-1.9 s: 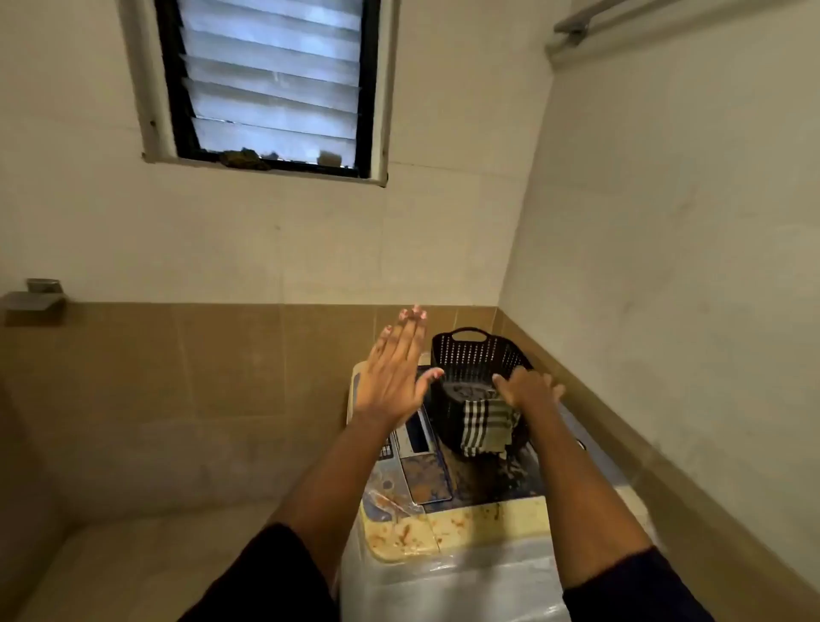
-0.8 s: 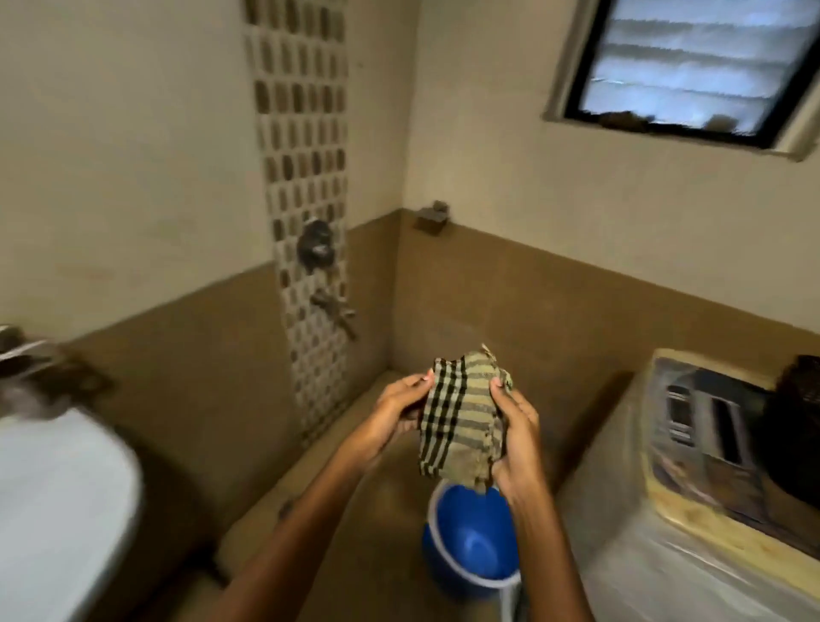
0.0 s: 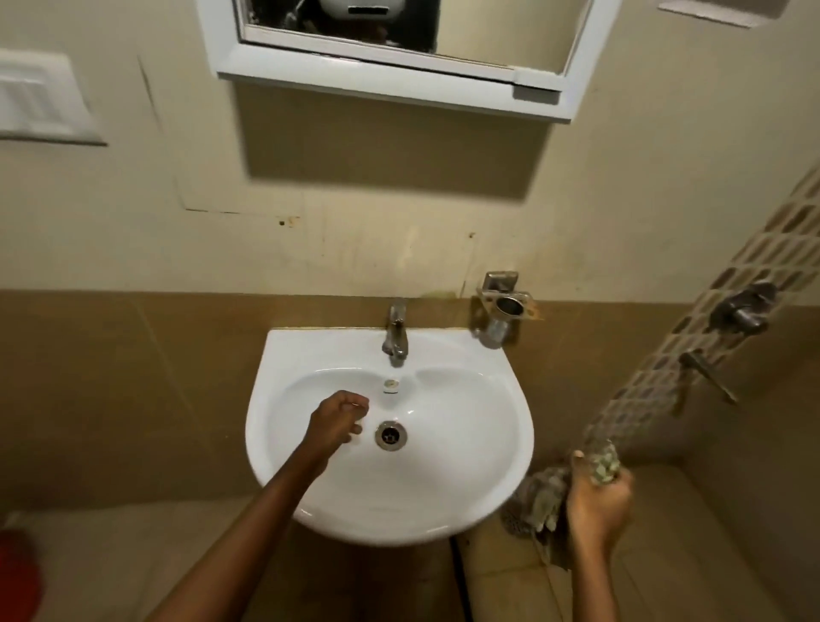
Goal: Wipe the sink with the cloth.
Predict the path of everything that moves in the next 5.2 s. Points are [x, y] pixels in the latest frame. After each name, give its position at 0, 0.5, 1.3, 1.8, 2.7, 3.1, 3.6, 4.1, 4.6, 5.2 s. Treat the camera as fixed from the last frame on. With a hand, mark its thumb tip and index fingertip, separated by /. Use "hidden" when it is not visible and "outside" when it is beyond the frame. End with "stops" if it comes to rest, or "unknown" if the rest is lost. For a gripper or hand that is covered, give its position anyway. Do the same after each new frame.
green and black checked cloth: [564, 500] [496, 416] [428, 349] [400, 374] [272, 378] [331, 495] [369, 507] [470, 389] [360, 523] [428, 410]
left hand: [362, 406]/[369, 405] [314, 382]/[322, 381] [272, 394]/[263, 392] [273, 398]/[261, 385] [246, 383]/[235, 370] [261, 396]/[246, 396] [262, 416]/[248, 392] stops
right hand: [576, 455]/[595, 467] [503, 380]/[514, 387] [416, 349]/[422, 340] [395, 379]/[396, 360] [251, 390]/[249, 374] [278, 506]/[286, 463] [337, 506]/[335, 486] [474, 402]/[456, 399] [350, 503]/[332, 487] [436, 409]/[409, 406]

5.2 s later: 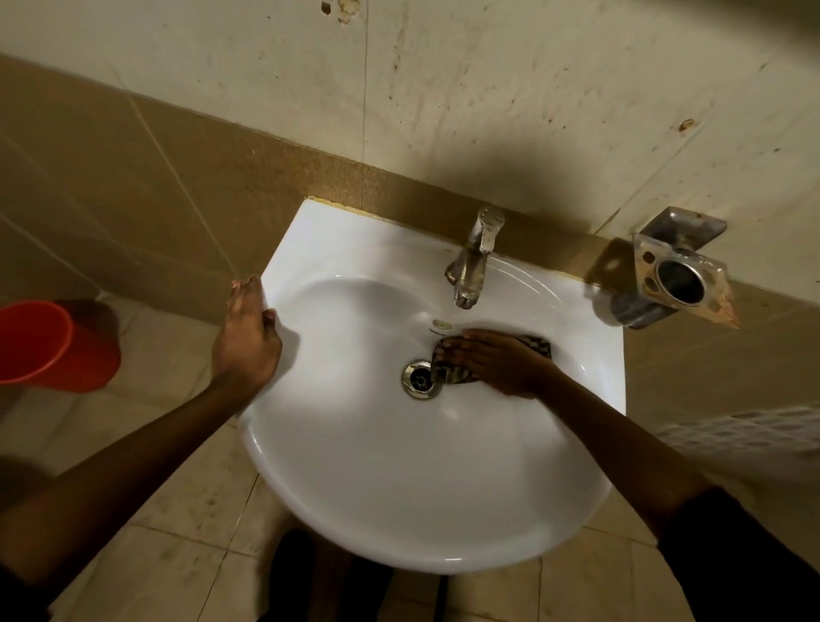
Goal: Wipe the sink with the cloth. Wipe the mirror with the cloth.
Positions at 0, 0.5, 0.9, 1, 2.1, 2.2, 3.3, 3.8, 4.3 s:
green and black checked cloth: [480, 358] [308, 416] [376, 346] [383, 346] [454, 436] [496, 366] hidden hidden hidden
left hand: [264, 314]/[252, 278] [266, 295]/[252, 275] [270, 296]/[252, 273] stops
right hand: [489, 367]/[457, 349] [305, 414]/[308, 360] [364, 334]/[397, 326] [365, 329]/[388, 333] [467, 432]/[445, 421] [474, 386]/[449, 367] unknown

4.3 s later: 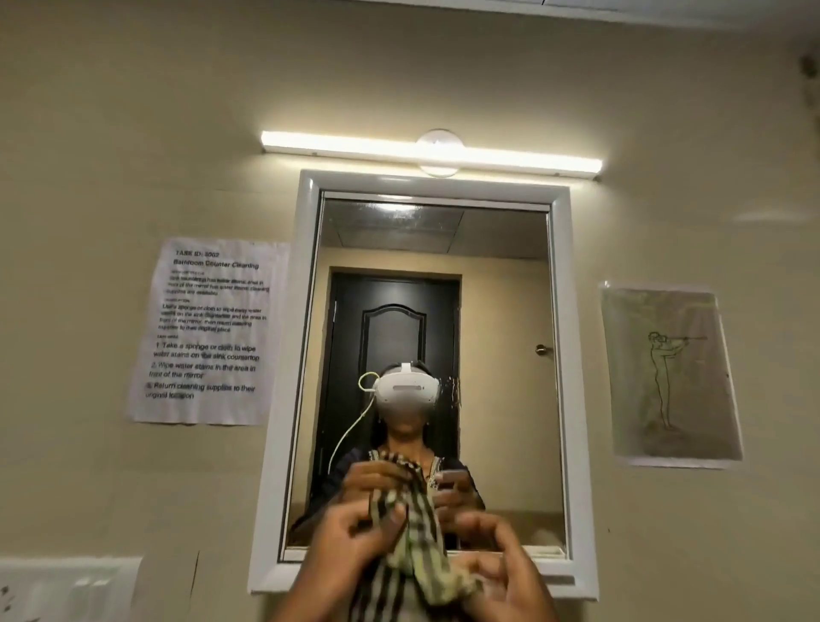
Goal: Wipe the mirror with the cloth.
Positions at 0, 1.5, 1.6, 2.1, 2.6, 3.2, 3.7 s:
green and black checked cloth: hidden [535, 563] [503, 616] outside outside outside outside

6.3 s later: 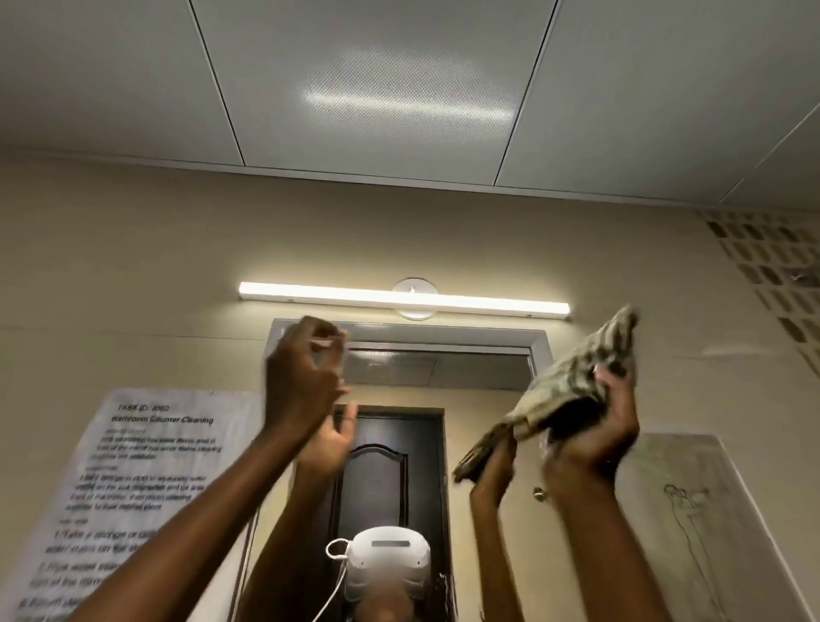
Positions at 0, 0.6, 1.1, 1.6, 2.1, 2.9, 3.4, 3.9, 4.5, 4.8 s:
green and black checked cloth: [574, 378] [461, 346] [347, 358] [320, 388] [578, 386] [309, 419] [625, 525] [283, 602] [592, 606] outside
left hand: [349, 334]/[345, 334] [248, 381]/[259, 361] [228, 388]/[223, 362] [236, 391]/[228, 371] [257, 388]/[261, 369] [229, 392]/[264, 384] [257, 463]/[252, 434] [253, 465]/[255, 443] [246, 488]/[251, 461] [244, 484]/[248, 462]
right hand: [594, 350]/[621, 300] [439, 314]/[438, 321] [281, 355]/[286, 320] [305, 436]/[293, 389] [534, 415]/[552, 370] [255, 476]/[270, 418] [553, 554]/[584, 497] outside/[231, 612] [512, 612]/[557, 556] outside

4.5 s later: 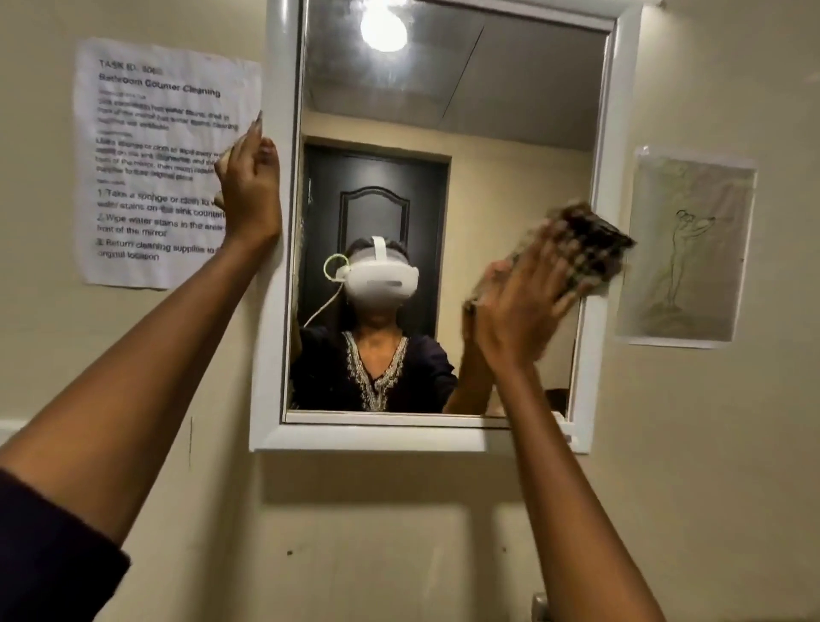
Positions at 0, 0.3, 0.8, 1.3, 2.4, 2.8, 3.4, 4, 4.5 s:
green and black checked cloth: [574, 257] [302, 313] [592, 325] [596, 402] [423, 418] [596, 447] [591, 366] [612, 582] hidden
left hand: [261, 142]/[258, 122] [259, 140]/[255, 123] [260, 140]/[248, 124] [258, 142]/[255, 135] [256, 145]/[271, 173] [255, 140]/[266, 171] [281, 129]/[287, 163] [358, 255]/[353, 231] unknown
right hand: [507, 260]/[556, 224] [249, 359]/[273, 295] [539, 350]/[565, 303] [595, 421]/[603, 391] [426, 447]/[416, 449] [588, 462]/[574, 464] [578, 405]/[567, 366] [599, 614]/[583, 576] unknown

